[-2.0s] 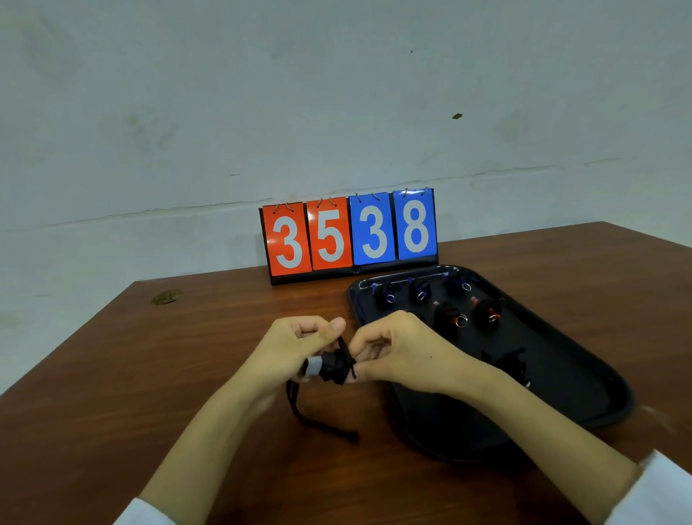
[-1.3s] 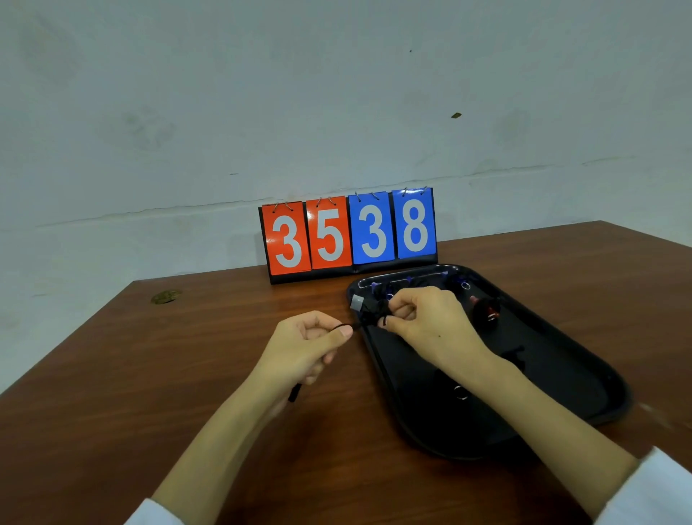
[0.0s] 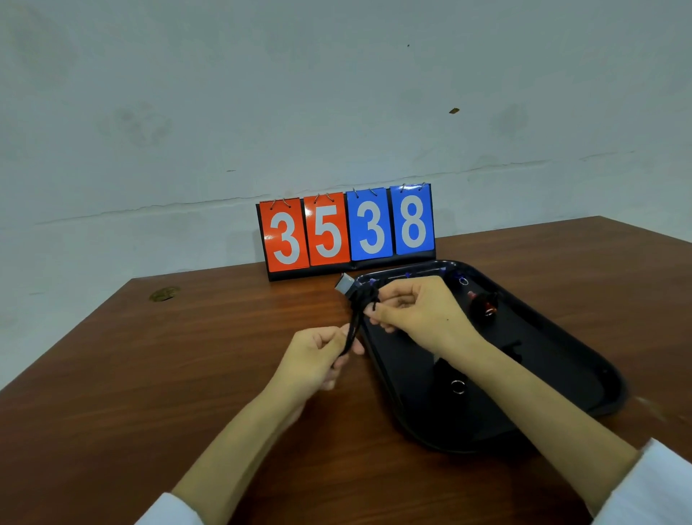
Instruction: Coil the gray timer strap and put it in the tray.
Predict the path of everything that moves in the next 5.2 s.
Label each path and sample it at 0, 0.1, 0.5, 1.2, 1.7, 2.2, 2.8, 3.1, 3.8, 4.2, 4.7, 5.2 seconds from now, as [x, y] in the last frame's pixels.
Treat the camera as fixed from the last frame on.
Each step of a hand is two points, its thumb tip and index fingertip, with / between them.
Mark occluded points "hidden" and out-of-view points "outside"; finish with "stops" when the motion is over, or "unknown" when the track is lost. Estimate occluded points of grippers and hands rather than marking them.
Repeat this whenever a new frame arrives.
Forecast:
gray timer with black strap: [357, 292] [362, 295] [369, 299] [354, 322] [352, 324] [354, 327] [353, 338] [348, 340] [349, 351] [336, 340] [390, 311] [536, 342]
left hand: [351, 323]/[364, 352] [345, 322]/[360, 339] [355, 333]/[365, 317] [343, 319]/[346, 305] [354, 325]/[350, 307] [359, 333]/[357, 313] [349, 336]/[353, 322] [348, 327]/[333, 311] [348, 331]/[352, 329] [334, 320]/[339, 321] [336, 303]/[336, 294] [402, 366]/[400, 342]
right hand: [368, 308]/[365, 302] [373, 308]/[375, 303] [378, 307]/[384, 304] [365, 335]/[372, 330] [360, 342]/[369, 335] [359, 328]/[365, 327] [353, 337]/[357, 338] [356, 340]/[361, 338] [354, 344]/[361, 344] [346, 338]/[342, 332] [386, 325]/[380, 288] [524, 345]/[535, 326]

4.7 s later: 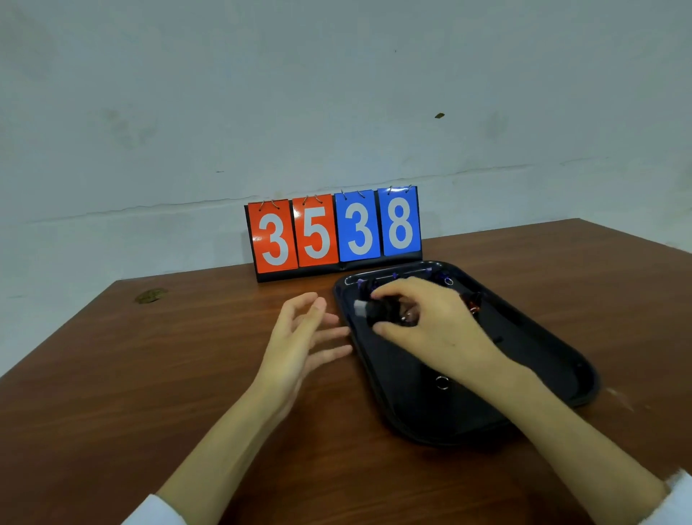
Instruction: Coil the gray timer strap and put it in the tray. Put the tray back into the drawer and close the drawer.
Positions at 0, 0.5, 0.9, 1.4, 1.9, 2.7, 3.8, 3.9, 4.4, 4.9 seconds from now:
gray timer with black strap: [378, 311] [522, 340] [513, 353] [506, 354] hidden hidden hidden hidden hidden hidden
black plastic tray: [458, 346] [458, 346] [458, 346] [458, 346] [456, 344] [606, 408] hidden hidden outside outside
left hand: [325, 303]/[325, 294] [389, 364]/[387, 340] [465, 385]/[447, 323] [457, 379]/[431, 334] [355, 327]/[349, 321] [447, 358]/[446, 349] outside outside outside outside
right hand: [374, 324]/[368, 288] [506, 342]/[516, 324] [490, 358]/[478, 328] [473, 367]/[469, 332] [506, 307]/[504, 296] outside/[690, 336] unknown

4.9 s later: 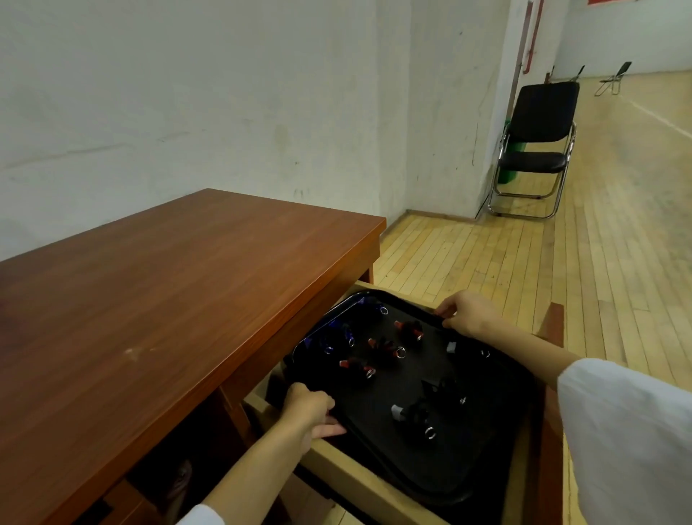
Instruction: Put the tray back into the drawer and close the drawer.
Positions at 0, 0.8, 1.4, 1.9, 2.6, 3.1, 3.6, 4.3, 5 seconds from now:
gray timer with black strap: [467, 351] [467, 351] [467, 351] [437, 361] [448, 393] [448, 393] [448, 393] [448, 393] hidden
black plastic tray: [411, 388] [399, 407] [401, 413] [393, 413] stops
wooden desk drawer: [413, 409] [413, 409] [413, 409] [413, 409] [413, 409] [413, 409] [413, 409] [402, 408] [330, 356]
left hand: [333, 409]/[315, 387] [361, 428]/[336, 410] [359, 419]/[342, 417] [370, 403]/[385, 391] [362, 387]/[368, 376] [317, 390]/[335, 384] [321, 373]/[336, 361] [571, 490]/[568, 438] [335, 388]/[356, 371]
right hand: [447, 323]/[436, 314] [433, 332]/[429, 339] [428, 343]/[423, 347] [444, 379]/[438, 356] [412, 358]/[417, 347] [340, 372]/[338, 357] [354, 344]/[356, 331] [545, 451]/[543, 450] [363, 372]/[365, 373]

